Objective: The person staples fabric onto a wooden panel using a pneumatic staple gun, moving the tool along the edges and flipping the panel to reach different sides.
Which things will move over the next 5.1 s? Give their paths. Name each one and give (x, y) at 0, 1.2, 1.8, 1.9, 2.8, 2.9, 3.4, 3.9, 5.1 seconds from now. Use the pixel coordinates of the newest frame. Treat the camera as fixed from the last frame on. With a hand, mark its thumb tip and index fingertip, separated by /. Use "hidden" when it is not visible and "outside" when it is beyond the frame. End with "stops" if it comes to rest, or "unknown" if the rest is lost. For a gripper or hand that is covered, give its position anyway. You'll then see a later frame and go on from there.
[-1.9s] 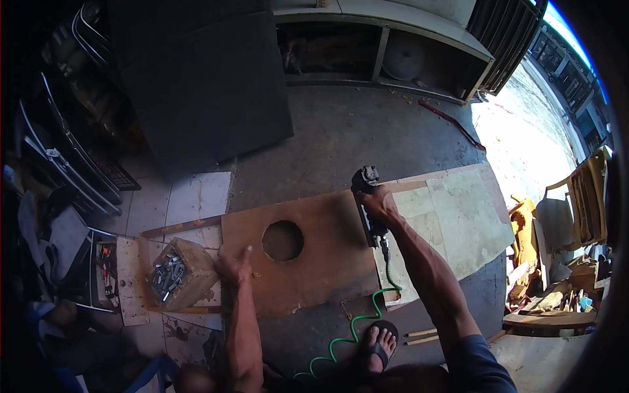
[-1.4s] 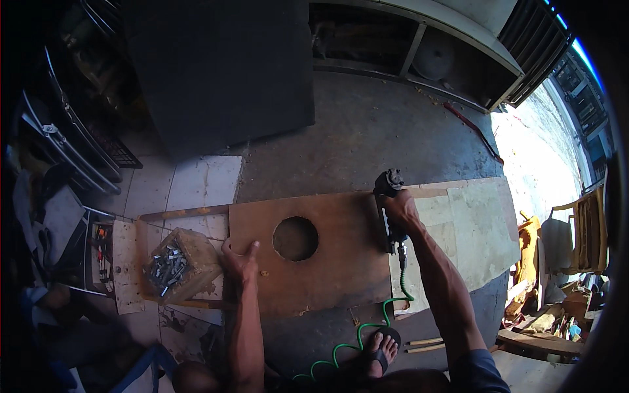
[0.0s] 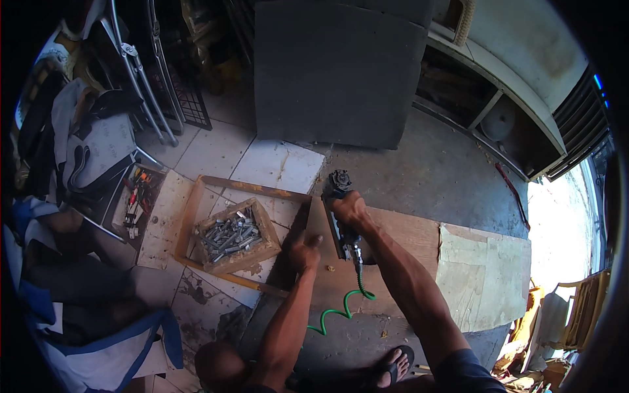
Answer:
blue pneumatic staple gun: (342, 211) (399, 228) (417, 233) (411, 240) (319, 320) (347, 322) (362, 331) (395, 331) (428, 334)
wooden panel with round hole and fabric: (378, 260) (383, 261) (382, 264) (374, 263) (365, 258) (369, 261) (365, 262) (369, 263) (377, 266)
left hand: (320, 236)/(306, 230) (315, 238)/(298, 232) (315, 238)/(299, 232) (306, 237)/(294, 229) (297, 276)/(291, 265) (305, 285)/(300, 276) (302, 289)/(286, 285) (298, 289)/(286, 285) (292, 287)/(288, 285)
right hand: (332, 201)/(338, 210) (392, 216)/(394, 227) (413, 222)/(417, 231) (407, 227)/(409, 237) (310, 317)/(315, 325) (340, 321)/(345, 327) (357, 328)/(358, 336) (391, 324)/(387, 334) (429, 329)/(424, 334)

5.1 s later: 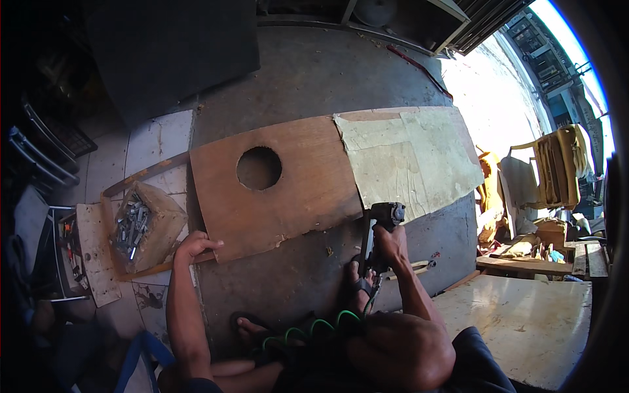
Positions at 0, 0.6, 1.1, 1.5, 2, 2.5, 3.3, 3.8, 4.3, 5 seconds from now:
blue pneumatic staple gun: (381, 234) (383, 227) (380, 234) (404, 209) (394, 224) (392, 225) (400, 220) (412, 217) (424, 213) (445, 234)
left hand: (222, 245)/(220, 245) (220, 246)/(219, 242) (223, 242)/(222, 238) (221, 242)/(218, 233) (220, 246)/(216, 236) (219, 245)/(215, 235) (218, 247)/(213, 234) (218, 242)/(215, 234) (216, 244)/(214, 235) (228, 239)/(207, 226)
right hand: (379, 228)/(378, 234) (375, 223)/(376, 228) (369, 230)/(372, 233) (393, 204)/(396, 212) (381, 225)/(384, 227) (379, 226)/(379, 228) (384, 223)/(382, 223) (397, 213)/(398, 219) (407, 211)/(410, 222) (435, 229)/(436, 236)

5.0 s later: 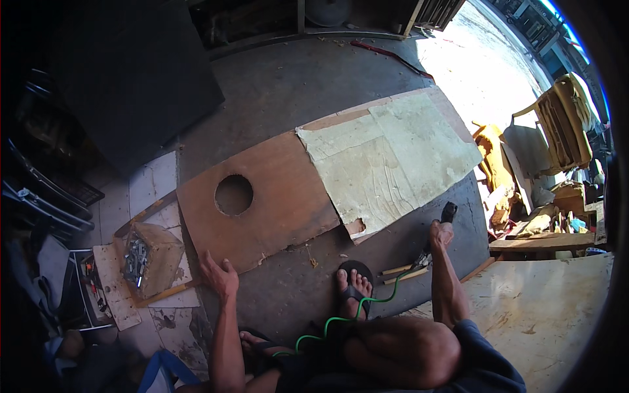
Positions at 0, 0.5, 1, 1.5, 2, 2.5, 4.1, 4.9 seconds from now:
blue pneumatic staple gun: (440, 228) (413, 260) (413, 260) (413, 260) (413, 260) (413, 260) (430, 252) (443, 213)
wooden panel with round hole and fabric: (275, 199) (275, 199) (270, 199) (294, 161) (279, 185) (264, 165) (317, 124) (260, 175)
small wooden box of staples: (150, 260) (150, 260) (142, 264) (149, 243) (119, 302) (168, 352) hidden hidden
left hand: (225, 261)/(206, 251) (210, 272)/(193, 279) (162, 277)/(150, 279) (169, 252)/(157, 246) (141, 313)/(132, 307) (188, 370)/(174, 367) (181, 179)/(185, 152) (129, 242)/(109, 224)
right hand: (436, 222)/(439, 229) (427, 215)/(437, 220) (402, 208)/(402, 219) (420, 191)/(412, 187) (397, 197)/(401, 190) (434, 114)/(423, 112) (404, 240)/(412, 238) (435, 204)/(439, 207)

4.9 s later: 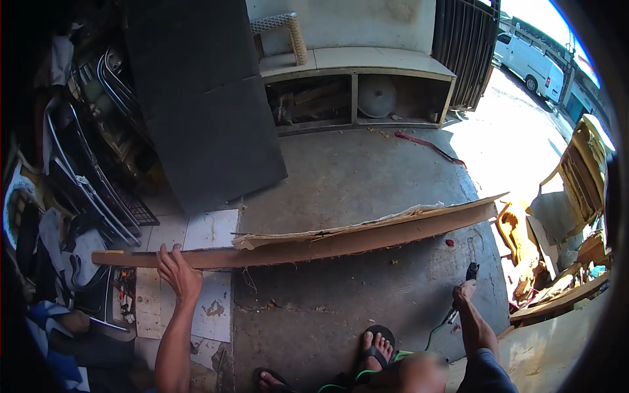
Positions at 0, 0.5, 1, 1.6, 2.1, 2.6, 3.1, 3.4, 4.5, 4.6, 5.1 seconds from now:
blue pneumatic staple gun: (465, 285) (415, 319) (415, 319) (415, 319) (415, 319) (415, 319) (415, 319) (415, 319) (403, 234) (402, 232) (396, 236)
wooden panel with round hole and fabric: (310, 246) (330, 262) (280, 247) (252, 29) (427, 154) (393, 224) (381, 232) (413, 214) (420, 211) stops
left hand: (188, 267)/(176, 247) (170, 274)/(185, 262) (121, 256)/(141, 233) unknown
right hand: (463, 281)/(467, 283) (524, 207)/(508, 205) (518, 259)/(510, 258) (384, 258)/(380, 215) (401, 184)/(467, 136) (389, 242)/(402, 205) (408, 233)/(417, 217) (468, 214)/(478, 209) (385, 253)/(390, 243) (384, 250)/(390, 238) (380, 251)/(384, 252)

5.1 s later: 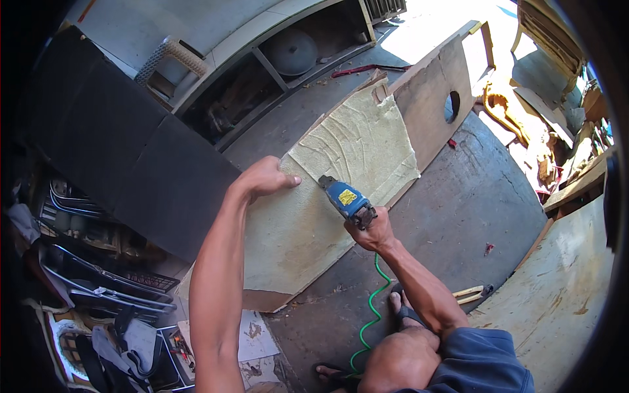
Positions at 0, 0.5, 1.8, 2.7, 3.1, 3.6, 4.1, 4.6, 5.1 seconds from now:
blue pneumatic staple gun: (349, 202) (339, 213) (313, 232) (315, 233) (324, 244) (401, 278) (423, 288) (338, 266) (308, 264)
wooden panel with round hole and fabric: (371, 154) (367, 155) (356, 167) (356, 169) (353, 176) (358, 220) (342, 225) (328, 196) (329, 193)
left hand: (297, 181)/(291, 178) (296, 182)/(291, 178) (247, 240)/(248, 230) (248, 239)/(247, 229) (250, 250)/(252, 236) (284, 310)/(296, 281) (281, 313)/(291, 287) (256, 253)/(255, 246) (255, 246)/(255, 236)
right hand: (347, 220)/(353, 219) (338, 232)/(338, 213) (318, 249)/(317, 230) (316, 249)/(318, 232) (324, 261)/(325, 246) (377, 293)/(371, 289) (378, 301)/(371, 298) (333, 287)/(328, 271) (307, 276)/(311, 279)

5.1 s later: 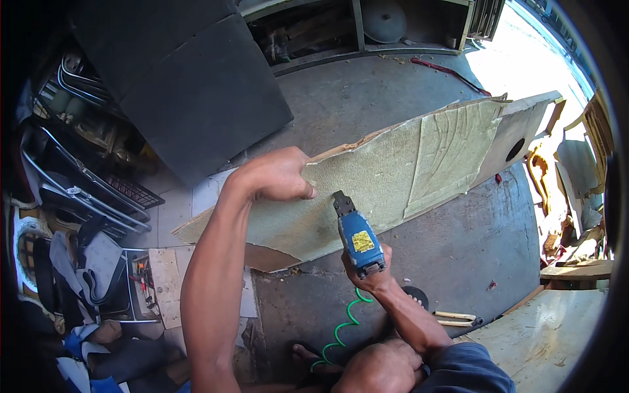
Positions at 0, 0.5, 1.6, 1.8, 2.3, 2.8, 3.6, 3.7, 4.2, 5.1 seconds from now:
blue pneumatic staple gun: (360, 238) (353, 235) (298, 255) (292, 249) (294, 247) (283, 258) (266, 264) (265, 265) (261, 275) (284, 317)
wooden panel with round hole and fabric: (418, 172) (418, 167) (395, 176) (384, 183) (378, 184) (363, 192) (354, 201) (353, 197) (338, 205) (423, 187)
left hand: (307, 195)/(305, 183) (315, 187)/(312, 166) (243, 211)/(243, 194) (245, 208)/(243, 190) (247, 211)/(247, 188) (248, 218)/(251, 193) (255, 214)/(253, 198) (258, 212)/(255, 197) (262, 217)/(255, 197) (258, 263)/(256, 246)
right hand: (346, 250)/(350, 255) (335, 255)/(344, 232) (289, 273)/(295, 252) (282, 269)/(286, 247) (282, 267)/(287, 248) (272, 277)/(275, 261) (256, 282)/(259, 276) (253, 284)/(257, 280) (252, 294)/(249, 278) (308, 320)/(304, 308)

